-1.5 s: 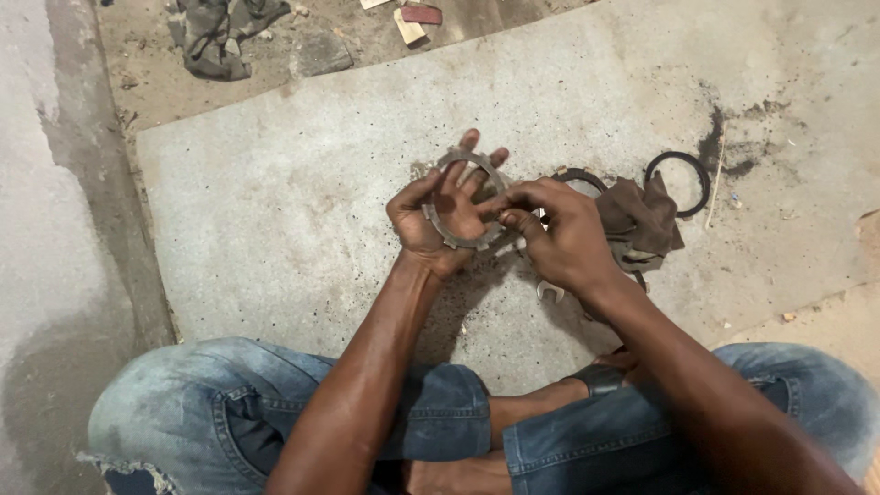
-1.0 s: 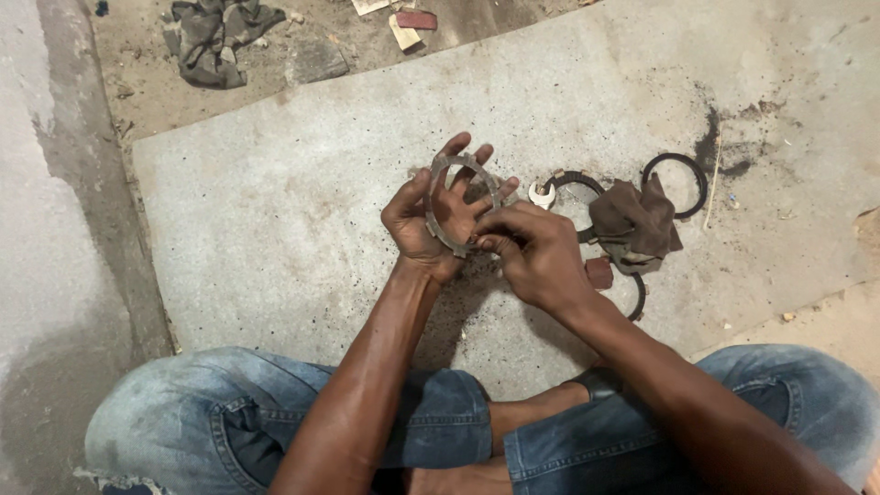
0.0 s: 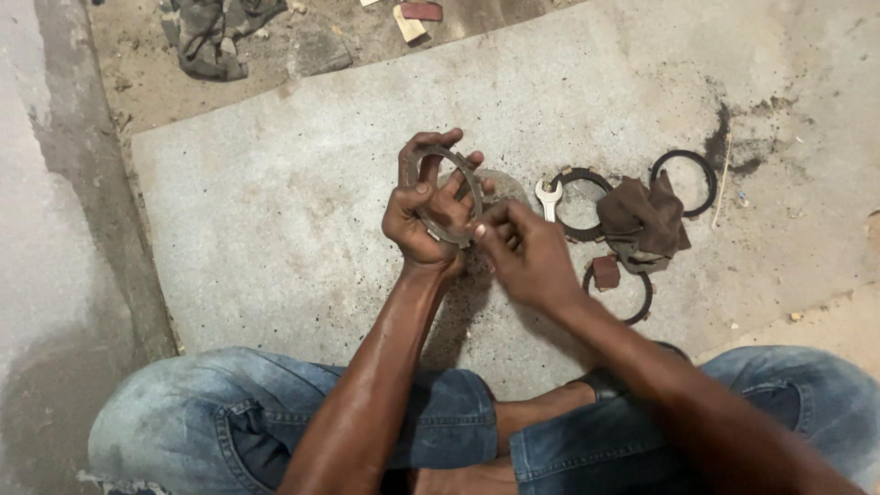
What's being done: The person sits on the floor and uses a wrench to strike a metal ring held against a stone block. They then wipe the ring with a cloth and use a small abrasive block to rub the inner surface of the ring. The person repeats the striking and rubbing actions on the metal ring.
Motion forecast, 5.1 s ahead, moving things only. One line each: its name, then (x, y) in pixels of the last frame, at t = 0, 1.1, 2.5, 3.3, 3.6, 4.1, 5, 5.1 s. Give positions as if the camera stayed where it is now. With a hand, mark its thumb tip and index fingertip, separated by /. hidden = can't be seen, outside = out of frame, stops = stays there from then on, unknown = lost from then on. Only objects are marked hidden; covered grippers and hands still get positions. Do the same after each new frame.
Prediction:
silver toothed metal ring: (447, 195) (449, 193) (447, 190) (455, 187) (474, 198) (463, 206) stops
left hand: (425, 191)/(433, 138) (425, 190)/(440, 127) (423, 188)/(439, 126) (402, 181)/(448, 110) (430, 176)/(476, 133) (430, 186)/(457, 149) (426, 186)/(453, 146) (432, 187)/(460, 144)
right hand: (478, 231)/(481, 234) (479, 237)/(473, 235) (484, 233)/(476, 228) (518, 216)/(510, 207) (480, 240)/(473, 235) (484, 235)/(479, 242) stops

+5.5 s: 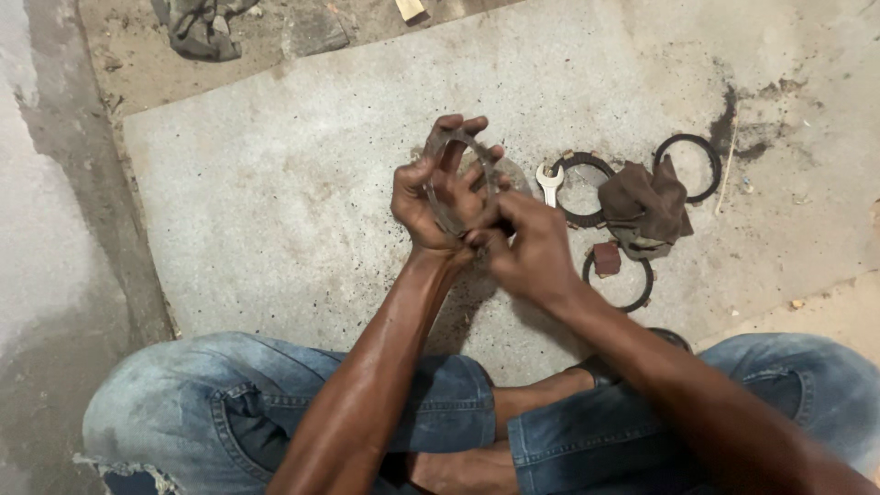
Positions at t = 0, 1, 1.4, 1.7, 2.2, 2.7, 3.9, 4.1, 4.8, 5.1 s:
silver toothed metal ring: (459, 184) (458, 170) (456, 178) (456, 181) (458, 175) (482, 186) (502, 203) (502, 200) (486, 196) (483, 194)
small red abrasive strip: hidden hidden hidden hidden hidden hidden (490, 233) (488, 230) (472, 245) (466, 246)
left hand: (423, 167)/(455, 125) (398, 125)/(476, 104) (422, 157)/(455, 116) (422, 163)/(461, 111) (420, 161)/(458, 107) (443, 124)/(526, 148) (471, 147)/(531, 148) (470, 152)/(525, 154) (452, 152)/(498, 158) (447, 148)/(494, 153)
right hand: (490, 223)/(483, 231) (519, 191)/(514, 185) (484, 204)/(494, 206) (490, 203)/(494, 206) (480, 215)/(486, 205) (499, 212)/(498, 215) (476, 206)/(479, 188) (479, 205)/(482, 191) (453, 267)/(460, 207) (447, 264)/(452, 200)

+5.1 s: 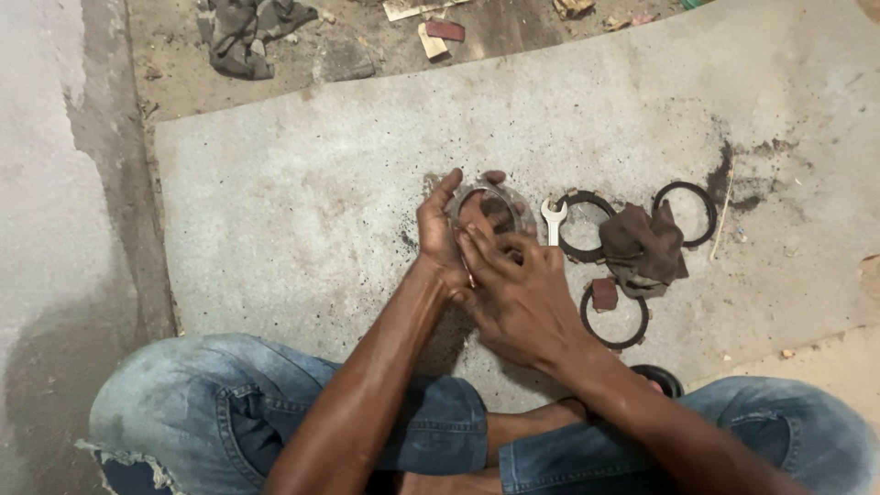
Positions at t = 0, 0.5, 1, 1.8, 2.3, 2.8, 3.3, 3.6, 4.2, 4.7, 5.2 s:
small red abrasive strip: (469, 271) (465, 266) (460, 242) (459, 236) (461, 236) (463, 246) (471, 255) (496, 250) (475, 260) stops
left hand: (458, 176)/(502, 185) (446, 178)/(494, 184) (448, 167)/(492, 176) (449, 161)/(494, 174) (449, 159)/(492, 173) (437, 160)/(500, 167) (440, 155)/(520, 153) (450, 168)/(525, 165) (438, 163)/(522, 175) (429, 167)/(517, 182) (429, 162)/(520, 176)
right hand: (450, 287)/(458, 226) (455, 279)/(456, 223) (464, 270)/(463, 221) (464, 273)/(463, 225) (466, 271)/(464, 225) (473, 275)/(462, 230) (484, 275)/(481, 249) (497, 245)/(494, 235) (442, 307)/(464, 231) (441, 294)/(466, 213) (440, 292)/(468, 211)

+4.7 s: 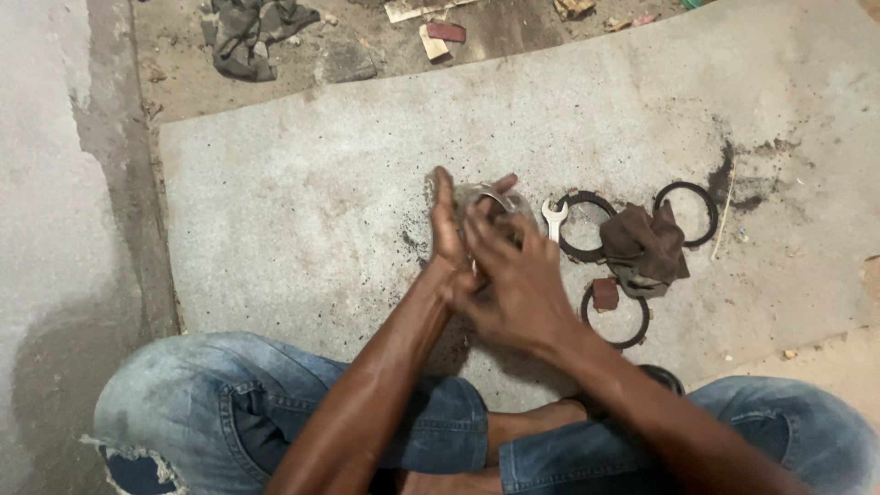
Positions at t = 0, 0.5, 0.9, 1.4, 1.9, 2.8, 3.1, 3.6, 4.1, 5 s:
silver toothed metal ring: (492, 227) (492, 225) (495, 223) (493, 223) (483, 217) (466, 206) (466, 210) (474, 214) (479, 213) (493, 205)
small red abrasive strip: (473, 258) (476, 256) (476, 269) (474, 271) (468, 261) (457, 265) (458, 264) (461, 263) (464, 255) (497, 212)
left hand: (430, 168)/(517, 182) (430, 163)/(521, 176) (433, 156)/(526, 176) (439, 155)/(520, 171) (427, 152)/(513, 166) (422, 157)/(493, 169) (421, 144)/(498, 157) (421, 155)/(499, 167) (429, 153)/(506, 166) (454, 160)/(518, 171)
right hand: (442, 293)/(466, 213) (441, 292)/(468, 211) (445, 296)/(458, 225) (446, 303)/(463, 221) (445, 294)/(462, 216) (434, 321)/(447, 218) (439, 323)/(447, 215) (438, 322)/(443, 214) (449, 286)/(447, 215) (515, 245)/(504, 208)

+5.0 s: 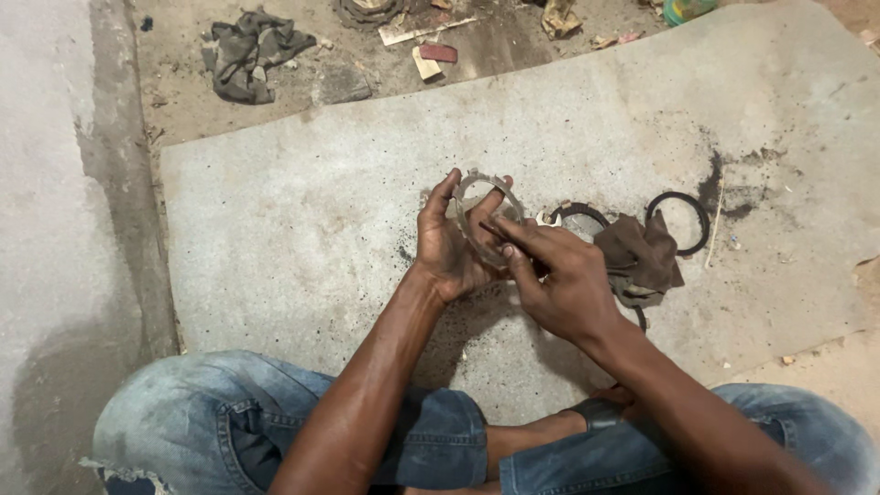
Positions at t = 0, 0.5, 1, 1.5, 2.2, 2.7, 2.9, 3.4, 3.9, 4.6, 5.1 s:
silver toothed metal ring: (488, 219) (481, 219) (486, 231) (480, 235) (475, 239) (466, 234) (474, 232) (488, 240) (492, 265) (518, 215) (443, 225)
small red abrasive strip: (492, 226) (470, 228) (449, 231) (448, 239) (444, 235) (441, 233) (444, 223) (458, 266) (476, 257) (547, 214) (539, 228)
left hand: (449, 175)/(513, 185) (431, 176)/(516, 194) (446, 181)/(517, 188) (449, 184)/(509, 198) (448, 187)/(496, 210) (457, 185)/(499, 197) (456, 180)/(506, 191) (477, 186)/(528, 202) (501, 208)/(529, 230) (453, 179)/(503, 218) (423, 182)/(433, 204)
right hand: (511, 257)/(499, 221) (484, 286)/(465, 254) (456, 304)/(456, 246) (435, 325)/(459, 232) (446, 296)/(446, 238) (436, 306)/(445, 236) (450, 285)/(445, 236) (456, 267)/(458, 233) (479, 242)/(480, 216) (563, 193)/(556, 183) (540, 207)/(534, 197)

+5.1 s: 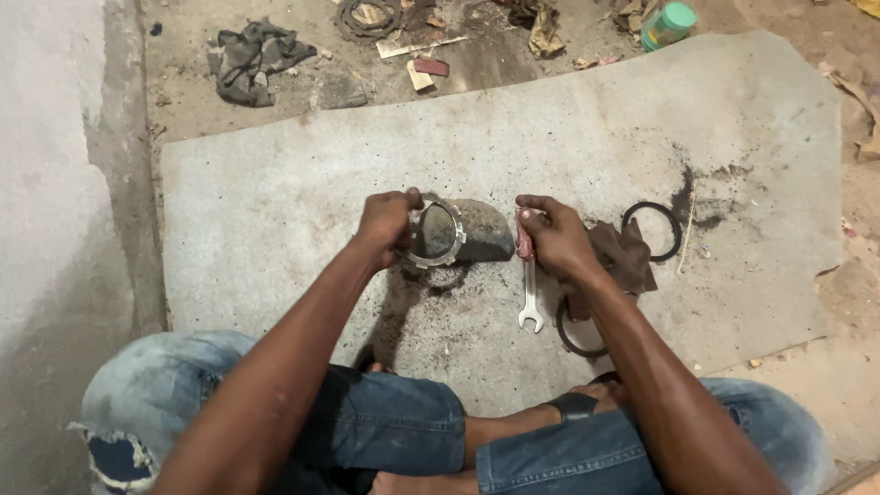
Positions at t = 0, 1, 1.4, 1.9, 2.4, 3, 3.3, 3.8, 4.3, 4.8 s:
silver toothed metal ring: (432, 231) (452, 238) stops
left hand: (414, 189)/(423, 210) (457, 203)/(425, 205) stops
right hand: (525, 215)/(519, 206) (483, 221)/(491, 228) (481, 228)/(492, 238) (483, 225)/(490, 238) (486, 229)/(495, 236) (486, 227)/(490, 235) (487, 223)/(493, 232) (488, 222)/(493, 226) (484, 221)/(491, 228) (497, 231)/(498, 236)

